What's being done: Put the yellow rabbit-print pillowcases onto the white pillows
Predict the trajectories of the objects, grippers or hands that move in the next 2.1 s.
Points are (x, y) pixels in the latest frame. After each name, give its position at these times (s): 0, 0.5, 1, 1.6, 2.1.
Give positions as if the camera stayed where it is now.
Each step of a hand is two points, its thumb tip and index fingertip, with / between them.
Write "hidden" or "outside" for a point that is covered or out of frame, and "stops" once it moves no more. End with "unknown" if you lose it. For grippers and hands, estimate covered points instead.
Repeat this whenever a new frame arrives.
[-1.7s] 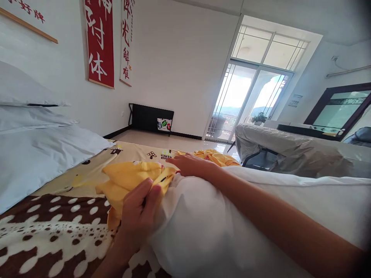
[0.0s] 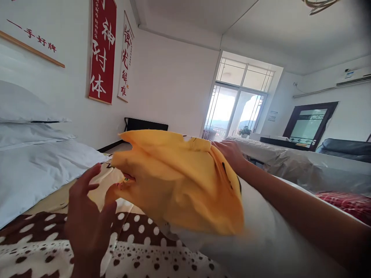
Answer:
yellow rabbit-print pillowcase: (180, 179) (159, 195) (147, 178) (131, 193) (146, 206)
white pillow: (261, 228) (253, 228) (241, 211) (233, 204) (232, 208)
left hand: (116, 196)/(102, 169) (133, 192)/(123, 185) (127, 173)/(124, 173) (118, 176)/(117, 178) (112, 173)/(111, 182)
right hand: (205, 151)/(205, 152) (204, 168)/(200, 165) (215, 152)/(209, 148) (163, 182)/(157, 180) (162, 237)/(166, 241)

